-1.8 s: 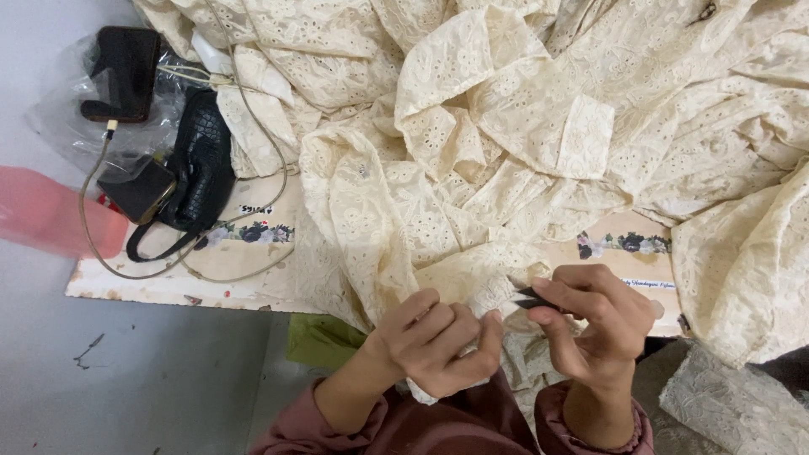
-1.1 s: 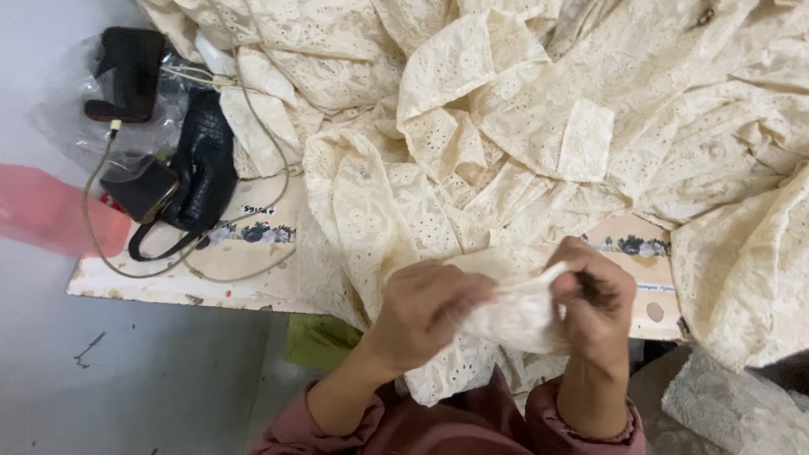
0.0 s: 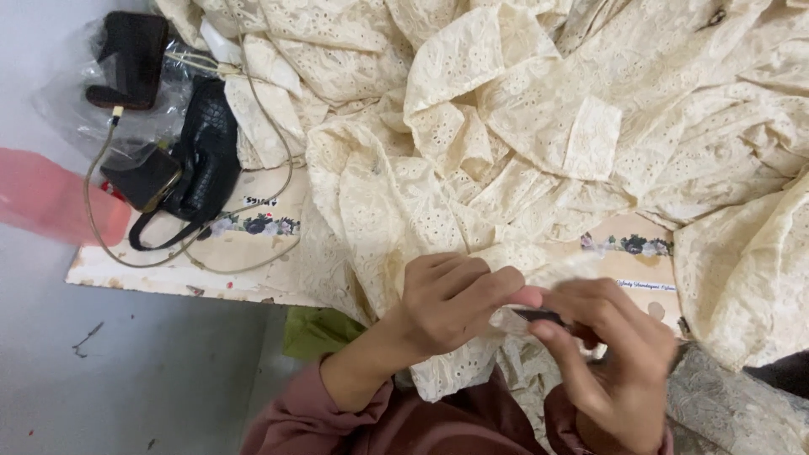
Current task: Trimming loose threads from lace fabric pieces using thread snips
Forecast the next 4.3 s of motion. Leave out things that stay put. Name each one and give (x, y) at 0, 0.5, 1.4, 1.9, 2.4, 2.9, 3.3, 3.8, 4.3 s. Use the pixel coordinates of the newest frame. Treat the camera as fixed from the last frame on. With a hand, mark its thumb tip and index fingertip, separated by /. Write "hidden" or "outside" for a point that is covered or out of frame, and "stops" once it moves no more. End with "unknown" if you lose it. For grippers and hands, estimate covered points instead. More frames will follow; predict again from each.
black thread snips: (546, 317) (532, 338) (601, 268) (556, 288) (610, 276) (555, 295) (645, 274) (627, 291) (574, 302)
cream lace garment: (436, 278) (433, 277) (435, 278) (438, 280) (446, 278) (432, 285) (446, 294) (449, 293) (445, 285)
left hand: (542, 322)/(520, 284) (509, 259)/(514, 261) (537, 270)/(548, 264) (525, 261)/(540, 266) (508, 252)/(483, 257) (481, 295)/(493, 278) (434, 302)/(424, 291) (446, 301)/(440, 270) (472, 311)/(460, 310)
right hand: (534, 322)/(544, 304) (506, 312)/(515, 290) (571, 253)/(572, 227) (538, 289)/(535, 280) (563, 266)/(569, 256) (532, 280)/(528, 242) (600, 259)/(589, 263) (572, 282)/(569, 277) (529, 277)/(512, 269)

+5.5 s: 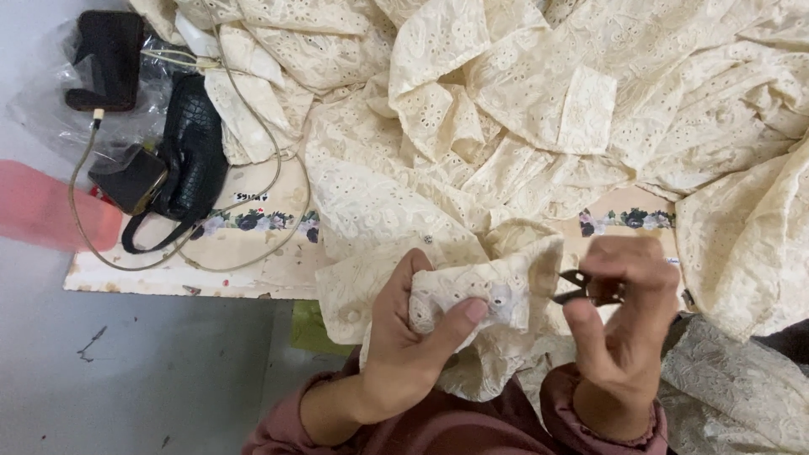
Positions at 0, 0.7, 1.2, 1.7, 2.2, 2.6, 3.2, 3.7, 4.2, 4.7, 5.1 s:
black thread snips: (587, 288) (546, 298) (562, 335) (567, 361) (544, 301) (520, 297) (626, 343) (622, 251) (548, 289) (602, 336) (626, 235)
left hand: (480, 301)/(446, 294) (490, 318)/(443, 299) (453, 281)/(466, 296) (488, 305)/(496, 306) (472, 286)/(472, 300) (471, 288)/(471, 299) (467, 281)/(474, 286) (396, 277)/(359, 282) (450, 302)/(441, 291) (436, 327)/(426, 335) (432, 294)/(416, 274)
right hand: (577, 304)/(598, 274) (535, 311)/(553, 287) (520, 311)/(526, 298) (515, 320)/(532, 301) (525, 309)/(555, 290) (514, 300)/(528, 290) (615, 340)/(586, 320) (577, 245)/(573, 250) (498, 274)/(499, 264) (621, 293)/(594, 294) (604, 216)/(617, 188)

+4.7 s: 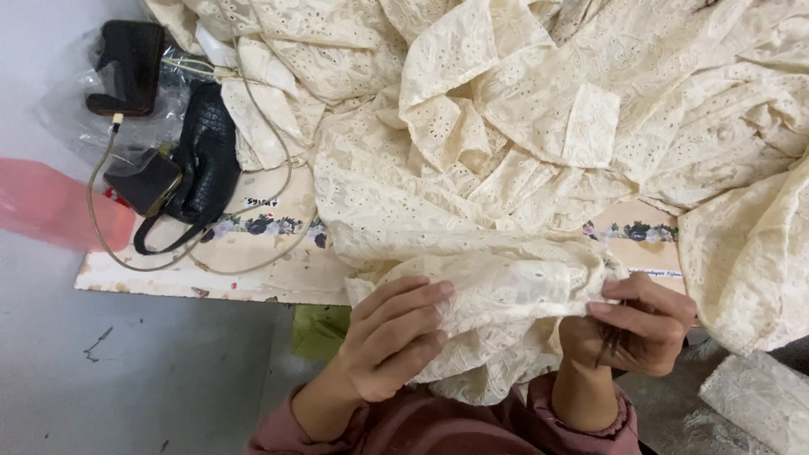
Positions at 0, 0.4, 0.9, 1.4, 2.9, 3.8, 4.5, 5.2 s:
black thread snips: (608, 341) (631, 244) (552, 308) (556, 297) (511, 355) (563, 312) (577, 292) (525, 282)
cream lace garment: (468, 281) (460, 278) (451, 271) (444, 270) (432, 277) (428, 266) (440, 270) (425, 270)
left hand: (447, 327)/(437, 334) (444, 295)/(429, 275) (464, 297)/(470, 296) (456, 312)/(470, 278) (435, 309)/(445, 285) (461, 266)/(480, 254) (474, 300)/(455, 333) (481, 294)/(485, 281)
right hand: (626, 299)/(600, 300) (609, 225)/(622, 198) (523, 299)/(504, 279) (509, 291)/(516, 276) (497, 304)/(496, 303) (543, 260)/(541, 265) (552, 264)/(545, 264) (513, 288)/(523, 274)

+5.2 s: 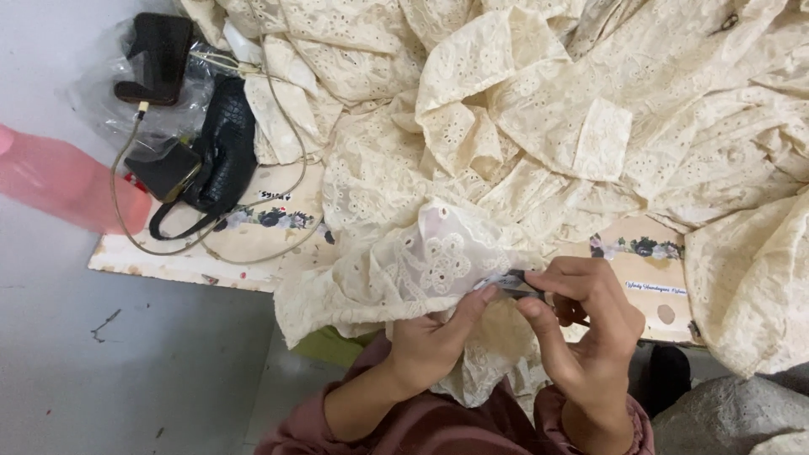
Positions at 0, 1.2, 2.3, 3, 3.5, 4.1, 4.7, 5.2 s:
black thread snips: (536, 289) (516, 283) (520, 284) (515, 290) (562, 324) (585, 371) (533, 296) (576, 299)
left hand: (491, 299)/(495, 287) (489, 301)/(491, 276) (446, 309)/(450, 338) (449, 309)/(454, 344) (424, 302)/(429, 301) (455, 285)/(464, 282) (470, 298)/(465, 271) (473, 298)/(475, 283)
right hand: (523, 294)/(535, 282) (524, 281)/(530, 272) (500, 295)/(528, 282) (514, 291)/(512, 298) (524, 334)/(543, 314) (538, 355)/(540, 347) (512, 294)/(529, 289) (605, 365)/(586, 356)

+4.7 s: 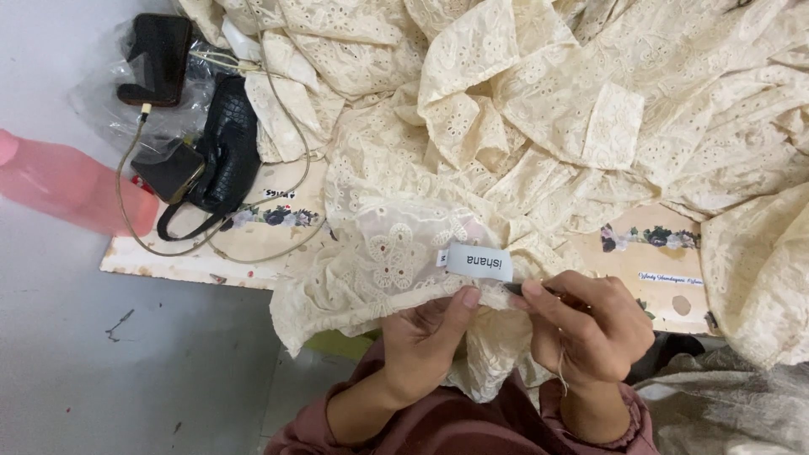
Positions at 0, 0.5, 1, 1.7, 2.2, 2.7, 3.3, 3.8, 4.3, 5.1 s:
black thread snips: (536, 293) (580, 296) (635, 299) (587, 322) (561, 334) (582, 316) (585, 329) (591, 332) (608, 355) (613, 362)
left hand: (471, 297)/(466, 269) (474, 296)/(477, 281) (486, 317)/(467, 358) (416, 290)/(458, 298) (436, 284)/(456, 264) (446, 311)/(470, 277) (426, 315)/(428, 316) (439, 293)/(457, 269) (474, 287)/(452, 340) (513, 279)/(468, 271)
right hand: (515, 291)/(531, 286) (610, 366)/(592, 355) (592, 276)/(594, 250) (596, 355)/(606, 324) (542, 295)/(537, 291) (533, 297)/(560, 273) (555, 285)/(559, 280) (574, 286)/(581, 285) (622, 293)/(589, 295) (572, 299)/(599, 306)

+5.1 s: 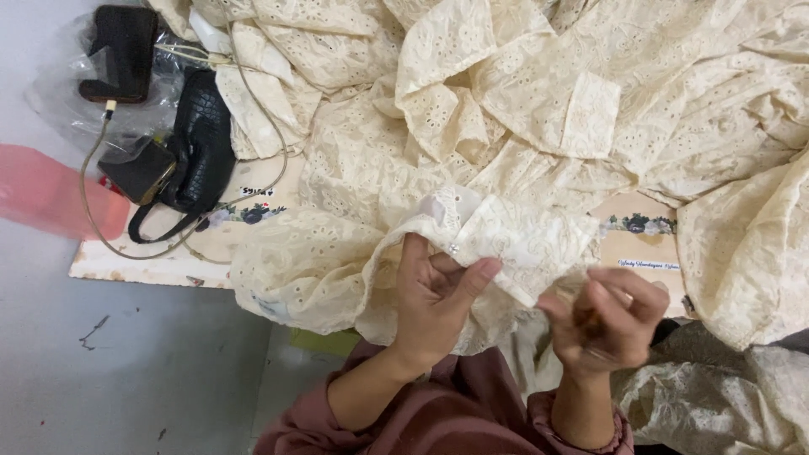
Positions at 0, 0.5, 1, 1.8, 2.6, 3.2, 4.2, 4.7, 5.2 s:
black thread snips: (594, 348) (562, 297) (643, 310) (645, 140) (658, 137) (583, 259) (580, 286) (585, 282) (588, 286)
cream lace garment: (423, 253) (411, 265) (439, 289) (454, 217) (457, 169) (460, 181) (472, 181) stops
left hand: (494, 268)/(450, 262) (490, 280)/(498, 274) (365, 240)/(329, 194) (439, 182)/(431, 161) (407, 175)/(387, 130) (449, 235)/(441, 215) (511, 232)/(513, 238) (496, 229)/(504, 227) (514, 255)/(510, 258)
right hand: (553, 286)/(579, 293) (523, 292)/(527, 271) (622, 328)/(582, 298) (599, 114)/(597, 107) (621, 141)/(660, 98) (548, 218)/(548, 223) (550, 238)/(542, 245) (547, 258)/(548, 248) (550, 261)/(557, 248)

